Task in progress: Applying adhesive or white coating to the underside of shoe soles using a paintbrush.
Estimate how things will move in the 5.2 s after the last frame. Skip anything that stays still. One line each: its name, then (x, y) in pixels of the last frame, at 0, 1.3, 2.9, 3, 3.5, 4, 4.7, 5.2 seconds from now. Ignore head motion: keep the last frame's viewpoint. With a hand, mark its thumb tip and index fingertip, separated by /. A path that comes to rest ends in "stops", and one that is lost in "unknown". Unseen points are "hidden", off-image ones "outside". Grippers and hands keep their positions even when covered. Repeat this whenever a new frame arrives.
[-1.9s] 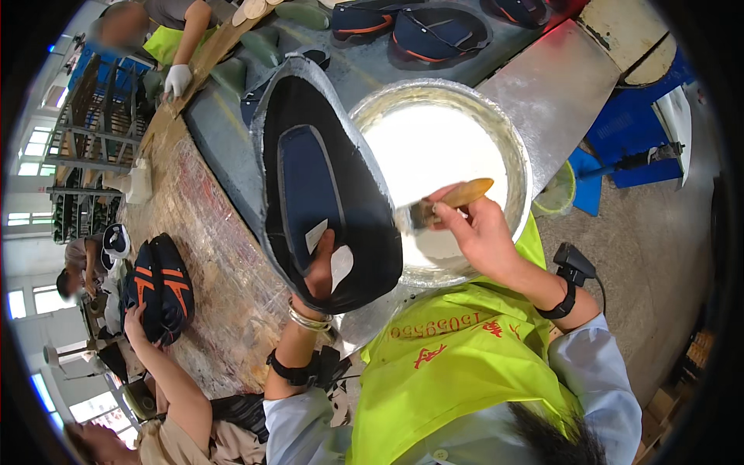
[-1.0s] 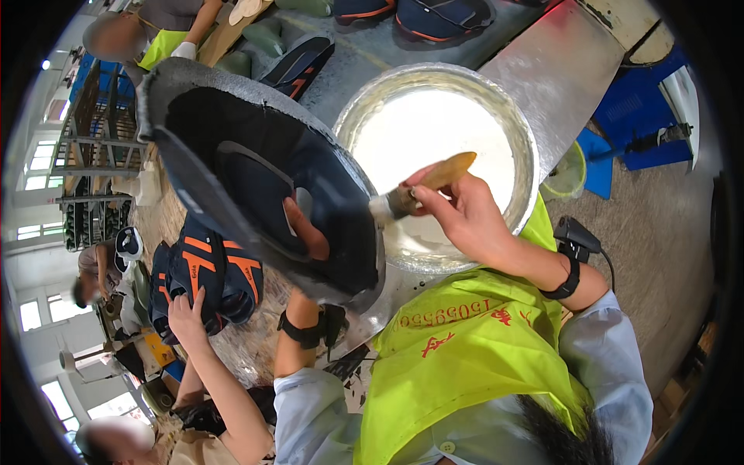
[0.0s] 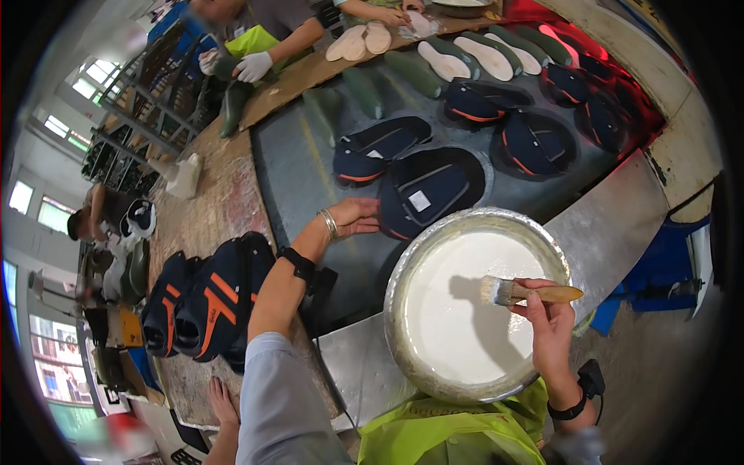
wooden-handled paintbrush: (529, 293) (597, 217) (622, 221) (608, 241) (585, 267) (544, 320) (473, 320) (542, 312)
navy shoe upper with orange stripes: (430, 192) (469, 185) stops
navy shoe upper with orange stripes: (381, 149) (355, 123) (376, 127) (379, 130) (431, 132) stops
navy shoe upper with orange stripes: (215, 305) (215, 305) (215, 305) (215, 305) (215, 305) (205, 311) (329, 407) (316, 392)
left hand: (376, 204)/(382, 205) (280, 118)/(283, 129) (312, 136)/(326, 147) (342, 136)/(349, 147) (358, 170)/(352, 178) (191, 308)/(195, 273) (287, 402)/(285, 361) (268, 379)/(284, 361)
right hand: (532, 293)/(527, 282) (612, 230)/(603, 219) (618, 205)/(603, 196) (609, 233)/(589, 230) (585, 262)/(564, 261) (548, 312)/(530, 311) (423, 355)/(454, 271) (532, 322)/(526, 292)

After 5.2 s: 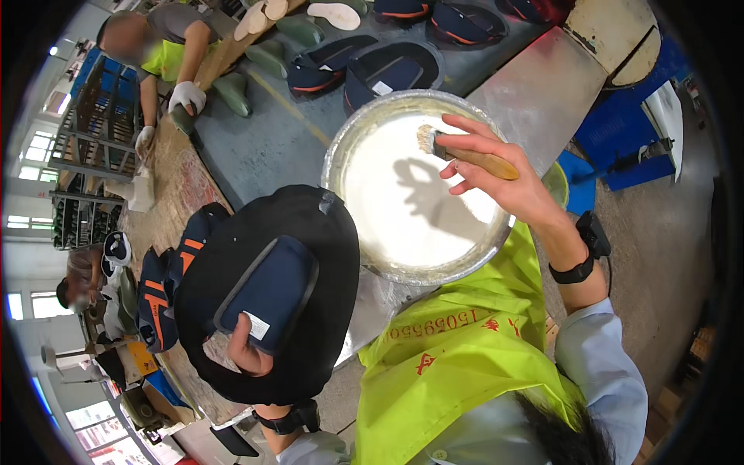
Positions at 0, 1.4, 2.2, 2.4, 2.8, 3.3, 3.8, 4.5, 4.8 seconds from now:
wooden-handled paintbrush: (467, 155) (446, 200) (443, 177) (436, 140) (427, 228) (423, 217) (414, 215) (428, 160) (445, 143)
navy shoe upper with orange stripes: (270, 293) (306, 269) (313, 233) (355, 235) (328, 199) (305, 210) (277, 231) (255, 139) (267, 132)
left hand: (241, 314)/(253, 294) (281, 266)/(280, 249) (332, 281)/(334, 267) (354, 288)/(352, 277) (317, 251)/(315, 238) (304, 226)/(306, 211) (281, 216)/(265, 202) (268, 183)/(273, 180) (274, 157)/(279, 155)
right hand: (460, 165)/(443, 142) (433, 206)/(430, 204) (431, 177)/(431, 165) (427, 149)/(425, 136) (416, 231)/(416, 230) (411, 224)/(411, 224) (401, 218)/(399, 216) (421, 167)/(416, 156) (440, 148)/(436, 140)

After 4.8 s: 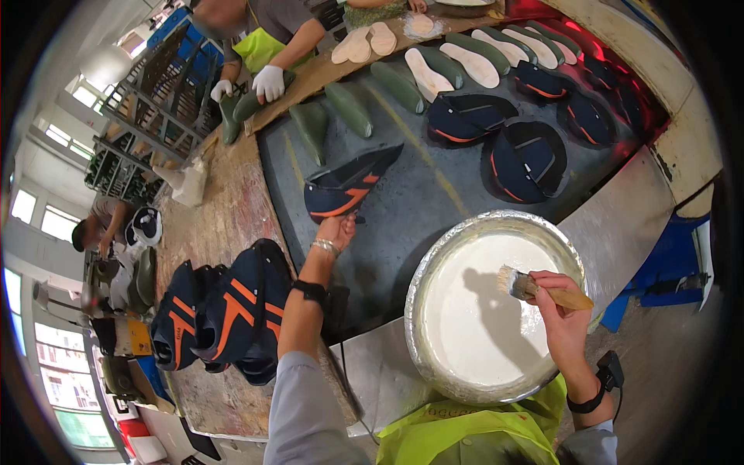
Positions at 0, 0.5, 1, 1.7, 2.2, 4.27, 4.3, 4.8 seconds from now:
wooden-handled paintbrush: (544, 289) (544, 300) (525, 316) (518, 308) (530, 317) (505, 345) (507, 343) (501, 362)
navy shoe upper with orange stripes: (349, 184) (430, 145) stops
navy shoe upper with orange stripes: (232, 308) (232, 308) (228, 316) (255, 382) (420, 383) (422, 311) (424, 314) (420, 377)
left hand: (347, 210)/(353, 210) (358, 205)/(364, 197) (200, 316)/(206, 277) (256, 401)/(236, 393) (381, 374)/(397, 352) (402, 332)/(395, 313) (403, 331)/(397, 313) (384, 297)/(378, 281)
right hand: (538, 293)/(537, 283) (544, 299)/(536, 291) (535, 309)/(519, 304) (513, 308)/(508, 305) (518, 321)/(512, 314) (497, 342)/(493, 337) (498, 341)/(495, 336) (493, 365)/(487, 363)

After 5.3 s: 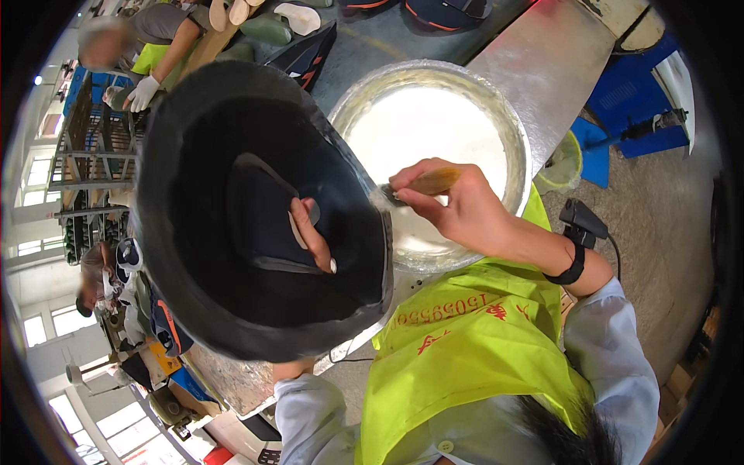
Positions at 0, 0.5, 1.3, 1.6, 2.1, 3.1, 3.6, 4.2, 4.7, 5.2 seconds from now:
wooden-handled paintbrush: (418, 186) (413, 165) (469, 119) (462, 123) (440, 218) (429, 240) (457, 178) (478, 187) (464, 172) (467, 170)
navy shoe upper with orange stripes: (265, 212) (283, 201) (374, 31) (377, 42) stops
navy shoe upper with orange stripes: (205, 279) (205, 279) (205, 279) (205, 279) (205, 279) (205, 279) (205, 279) (205, 279) (207, 283) (190, 246)
left hand: (295, 204)/(290, 198) (321, 228)/(324, 217) (349, 80)/(353, 81) (334, 110)/(332, 120) (304, 182)/(307, 172) (324, 202)/(324, 197) (289, 191)/(283, 182) (254, 236)/(253, 232) (223, 300)/(216, 269) (207, 242)/(207, 204)
right hand: (404, 196)/(401, 188) (399, 171)/(396, 153) (468, 116)/(451, 114) (464, 117)/(443, 117) (436, 231)/(424, 223) (450, 260)/(425, 257) (457, 192)/(445, 183) (477, 195)/(466, 189) (467, 153)/(459, 158) (467, 157)/(452, 160)

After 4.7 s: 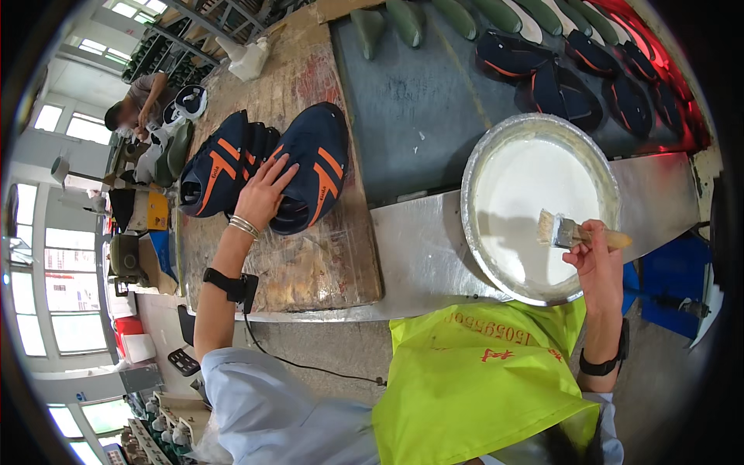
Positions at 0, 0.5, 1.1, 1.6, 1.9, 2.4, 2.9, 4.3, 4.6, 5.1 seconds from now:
wooden-handled paintbrush: (581, 235) (584, 235) (585, 224) (583, 202) (564, 193) (584, 222) (573, 224) (616, 181) (548, 227) (544, 212)
navy shoe upper with orange stripes: (309, 166) (362, 125) (375, 161) (481, 210) (517, 240) (485, 220) (509, 210) (501, 206) (496, 138) (487, 150)
left hand: (276, 196)/(295, 163) (318, 133)/(352, 100) (309, 172)/(336, 137) (414, 208)/(429, 190) (456, 240)/(476, 220) (414, 198)/(421, 185) (434, 200)/(425, 167) (453, 235)/(454, 222) (453, 176)/(447, 164) (437, 158)/(431, 145)
right hand: (593, 224)/(582, 223) (592, 226)/(577, 220) (580, 217)/(572, 212) (569, 204)/(566, 200) (548, 195)/(546, 188) (570, 220)/(569, 213) (564, 213)/(560, 209) (599, 180)/(599, 170) (537, 224)/(534, 219) (537, 209)/(532, 204)

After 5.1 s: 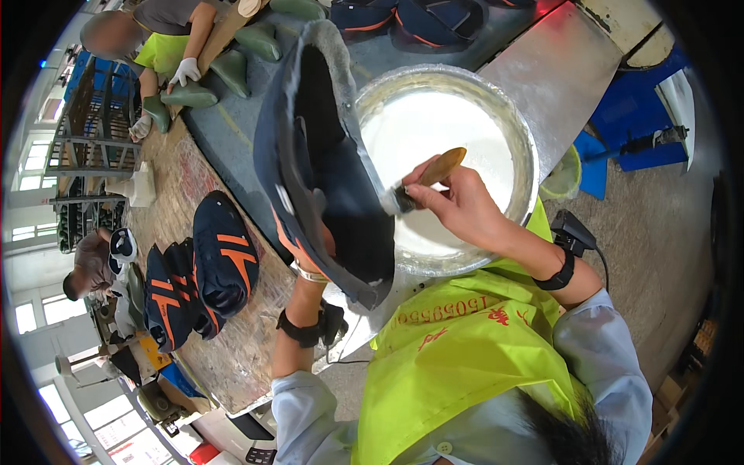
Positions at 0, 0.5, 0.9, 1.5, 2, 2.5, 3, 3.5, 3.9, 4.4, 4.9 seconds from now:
wooden-handled paintbrush: (421, 183) (415, 177) (419, 186) (469, 124) (485, 144) (515, 146) (450, 155) (444, 161) (460, 159) (463, 185) (489, 119)
navy shoe upper with orange stripes: (325, 169) (272, 192) (297, 122) (306, 87) (313, 64) stops
navy shoe upper with orange stripes: (224, 253) (224, 253) (224, 253) (224, 253) (224, 253) (229, 254) (261, 275) (370, 259) (363, 262) (355, 236) (348, 192)
left hand: (302, 196)/(293, 186) (287, 181)/(285, 169) (263, 160)/(249, 138) (303, 109)/(312, 106) (256, 200)/(257, 185) (206, 285)/(206, 249) (261, 319)/(240, 306) (356, 264)/(357, 237) (334, 249)/(341, 233) (322, 254)/(296, 223) (355, 246)/(352, 235)
right hand: (409, 187)/(406, 182) (401, 189)/(399, 180) (413, 209)/(405, 206) (461, 128)/(451, 122) (479, 142)/(469, 137) (513, 145)/(500, 136) (447, 160)/(446, 158) (432, 171)/(422, 167) (448, 171)/(441, 164) (452, 182)/(446, 184) (462, 121)/(454, 106)

